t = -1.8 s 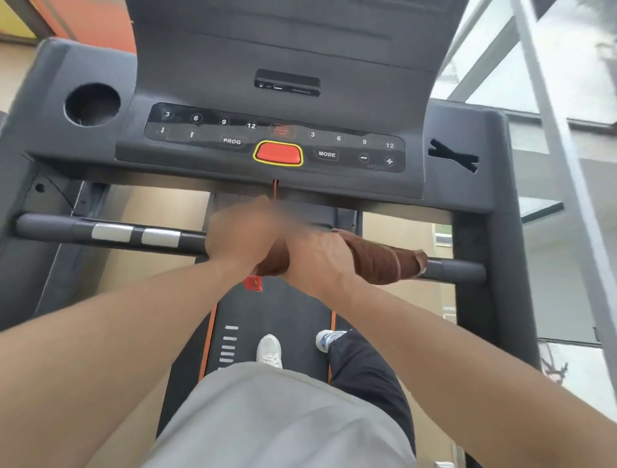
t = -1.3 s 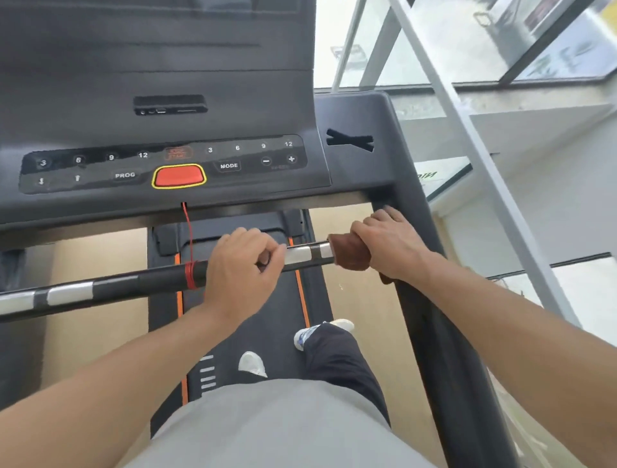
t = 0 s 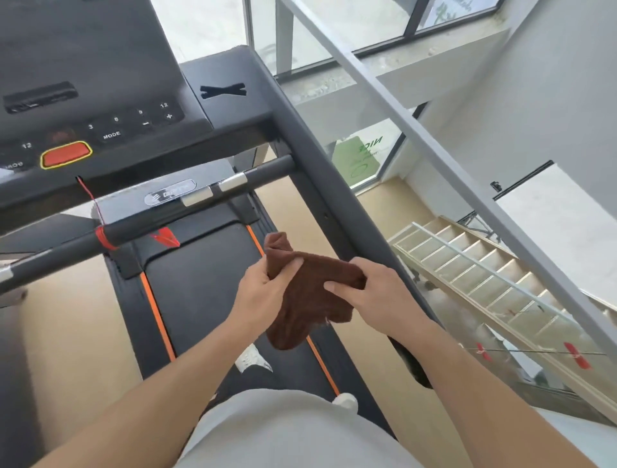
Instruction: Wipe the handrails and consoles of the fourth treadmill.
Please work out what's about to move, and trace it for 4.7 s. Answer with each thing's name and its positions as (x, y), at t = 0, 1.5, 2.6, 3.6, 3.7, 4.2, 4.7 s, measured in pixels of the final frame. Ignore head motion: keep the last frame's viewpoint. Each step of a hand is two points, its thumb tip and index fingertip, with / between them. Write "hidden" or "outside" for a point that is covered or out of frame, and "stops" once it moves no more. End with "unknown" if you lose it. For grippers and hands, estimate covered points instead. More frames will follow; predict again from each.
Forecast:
brown towel: (308, 290) (350, 227) (347, 227) (417, 326) (410, 316) (339, 220) (323, 184)
left hand: (297, 259)/(303, 259) (321, 217)/(315, 215) (324, 222)/(321, 214) (412, 311)/(375, 290) (387, 280)/(357, 264) (311, 199)/(314, 204) (292, 180)/(290, 177)
right hand: (325, 282)/(333, 281) (333, 205)/(343, 172) (329, 204)/(324, 171) (433, 315)/(421, 289) (411, 284)/(401, 262) (318, 181)/(313, 155) (287, 144)/(273, 135)

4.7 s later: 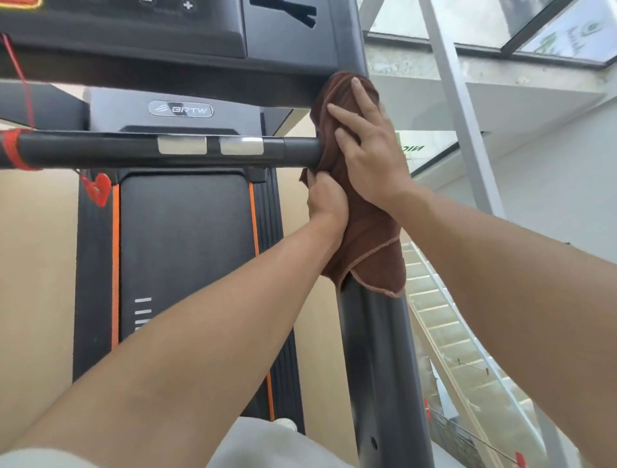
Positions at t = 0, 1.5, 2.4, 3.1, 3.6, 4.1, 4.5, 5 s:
brown towel: (359, 198) (350, 258) (301, 8) outside (340, 45) (322, 94) (308, 50) (324, 18)
left hand: (322, 175)/(321, 166) (353, 202)/(346, 190) outside outside (347, 32)/(349, 28) outside outside outside
right hand: (339, 127)/(325, 105) (360, 196)/(382, 164) outside outside (339, 86)/(375, 56) (348, 34)/(357, 32) outside outside

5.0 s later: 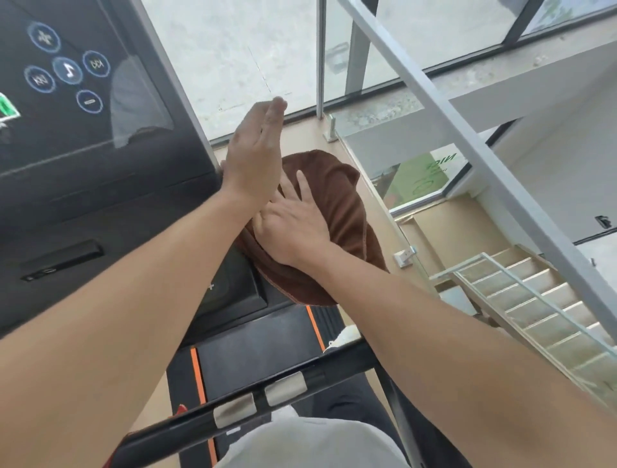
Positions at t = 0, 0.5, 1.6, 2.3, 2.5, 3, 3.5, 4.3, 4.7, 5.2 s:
brown towel: (323, 220) (311, 261) (311, 169) (320, 151) (318, 144) (314, 187) (361, 293) (440, 450) outside outside
left hand: (275, 99)/(288, 108) (298, 188)/(297, 176) (254, 148)/(265, 124) (309, 160)/(303, 139) (309, 149)/(306, 144) (334, 231)/(323, 189) (341, 331)/(340, 309) outside/(421, 451) outside outside
right hand: (257, 208)/(250, 178) (324, 243)/(342, 208) (360, 150)/(359, 139) (320, 144)/(338, 155) (320, 138)/(323, 156) (328, 201)/(340, 189) (372, 315)/(393, 284) outside/(461, 447) outside outside

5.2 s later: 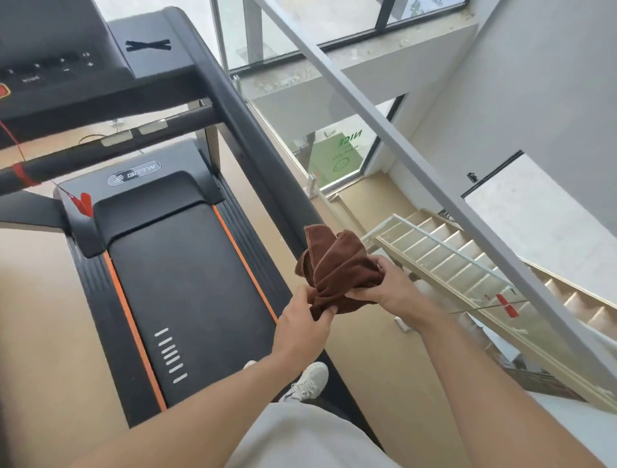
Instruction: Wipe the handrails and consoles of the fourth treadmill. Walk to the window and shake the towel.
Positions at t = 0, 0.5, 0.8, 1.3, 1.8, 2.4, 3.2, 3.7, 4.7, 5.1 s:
brown towel: (335, 268) (383, 334) (409, 347) (467, 312) (452, 270) (417, 245) (379, 199) (361, 181) (306, 105) (286, 78)
left hand: (335, 303)/(324, 300) (361, 353)/(352, 347) (422, 316)/(406, 309) (479, 285)/(482, 281) (452, 229)/(442, 222) (381, 205)/(391, 192) (351, 179)/(347, 178) (336, 165)/(327, 162) (264, 94)/(263, 101) (258, 64)/(262, 73)
right hand: (347, 298)/(356, 266) (381, 355)/(400, 326) (402, 376)/(418, 339) (453, 340)/(459, 328) (461, 287)/(466, 290) (432, 259)/(433, 257) (414, 198)/(414, 194) (390, 183)/(398, 176) (331, 64)/(334, 83) (301, 43)/(303, 57)

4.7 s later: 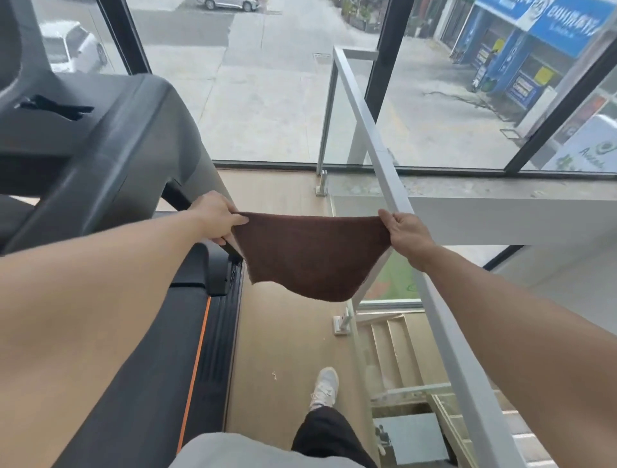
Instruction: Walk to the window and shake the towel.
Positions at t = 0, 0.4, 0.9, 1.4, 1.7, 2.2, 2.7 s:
brown towel: (313, 253) (323, 199) (321, 157) (311, 132) (322, 102) (345, 68) (367, 86)
left hand: (247, 217)/(242, 225) (287, 172)/(289, 184) (314, 134)/(325, 142) (300, 126)/(297, 123) (324, 93)/(323, 90) (337, 94)/(339, 82) (343, 91)/(347, 82)
right hand: (381, 207)/(379, 233) (366, 163)/(362, 180) (318, 149)/(318, 141) (320, 118)/(319, 119) (320, 100)/(322, 99) (352, 63)/(346, 46) (391, 89)/(385, 79)

